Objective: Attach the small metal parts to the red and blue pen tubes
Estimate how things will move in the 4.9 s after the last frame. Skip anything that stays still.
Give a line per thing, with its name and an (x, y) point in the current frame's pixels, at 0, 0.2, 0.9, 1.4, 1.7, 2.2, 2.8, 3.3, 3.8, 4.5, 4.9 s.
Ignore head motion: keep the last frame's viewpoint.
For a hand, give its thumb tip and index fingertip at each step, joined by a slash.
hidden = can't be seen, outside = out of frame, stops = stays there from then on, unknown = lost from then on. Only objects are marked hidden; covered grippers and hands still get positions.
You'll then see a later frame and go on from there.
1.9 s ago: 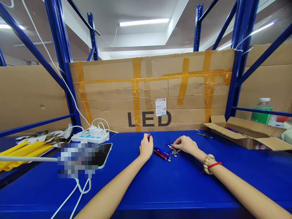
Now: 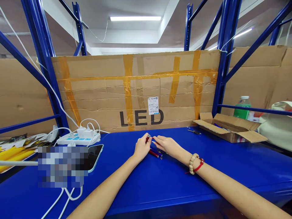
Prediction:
red pen tube: (147, 139) (148, 140) (152, 138) (152, 137) (153, 137) (149, 136) (135, 140) (132, 142) stops
blue pen tube: (155, 150) (155, 150) (155, 150) (155, 150) (155, 150) (155, 150) (155, 150) (155, 150) (156, 151) (151, 141) (152, 143)
left hand: (151, 138)/(150, 143) (151, 139)/(150, 143) (155, 138)/(156, 139) (153, 138)/(154, 136) (154, 139)/(155, 137) (149, 136)/(150, 135) (134, 140)/(136, 140) (158, 147)/(158, 147) (156, 145)/(151, 149) (153, 141)/(150, 142) (153, 143)/(152, 143)
right hand: (155, 143)/(153, 141) (155, 143)/(154, 143) (158, 135)/(155, 132) (159, 134)/(156, 131) (157, 136)/(154, 133) (157, 137)/(153, 131) (158, 141)/(154, 142) (164, 139)/(160, 138) (162, 143)/(160, 143) (163, 145)/(161, 144) (162, 145)/(162, 146)

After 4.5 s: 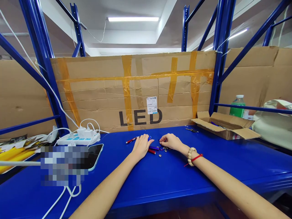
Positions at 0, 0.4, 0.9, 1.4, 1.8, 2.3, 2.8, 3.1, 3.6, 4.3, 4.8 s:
right hand: (161, 143)/(160, 143) (161, 143)/(161, 144) (161, 144)/(161, 144) (163, 144)/(160, 142) (161, 143)/(160, 141) (161, 143)/(159, 140) (159, 143)/(159, 143) (157, 133)/(155, 133) (154, 139)/(152, 139) (154, 142)/(153, 143) (159, 141)/(159, 141)

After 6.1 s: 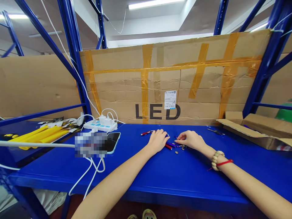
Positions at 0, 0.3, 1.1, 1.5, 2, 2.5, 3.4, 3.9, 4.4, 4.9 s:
right hand: (175, 141)/(178, 141) (176, 140)/(178, 140) (178, 138)/(179, 141) (178, 139)/(179, 141) (175, 134)/(176, 136) (171, 135)/(170, 135) (179, 129)/(180, 133) (182, 135)/(184, 138) (182, 139)/(181, 137) (183, 139)/(181, 136)

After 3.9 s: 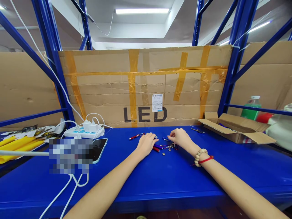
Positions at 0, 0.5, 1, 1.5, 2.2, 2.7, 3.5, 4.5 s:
right hand: (169, 136)/(170, 139) (169, 140)/(168, 138) (169, 140)/(167, 137) (169, 142)/(168, 139) (169, 142)/(167, 140) (168, 142)/(166, 140) (167, 142)/(167, 141) (164, 133)/(162, 133)

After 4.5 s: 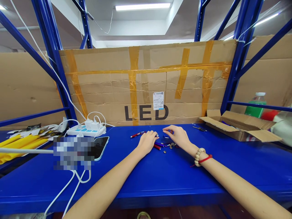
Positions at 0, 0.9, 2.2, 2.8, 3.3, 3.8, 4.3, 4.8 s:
right hand: (165, 131)/(163, 131) (165, 128)/(164, 129) (173, 135)/(177, 138) (169, 135)/(171, 137) (169, 134)/(172, 137) (171, 138)/(173, 137) (171, 138)/(171, 137) (169, 136)/(169, 137)

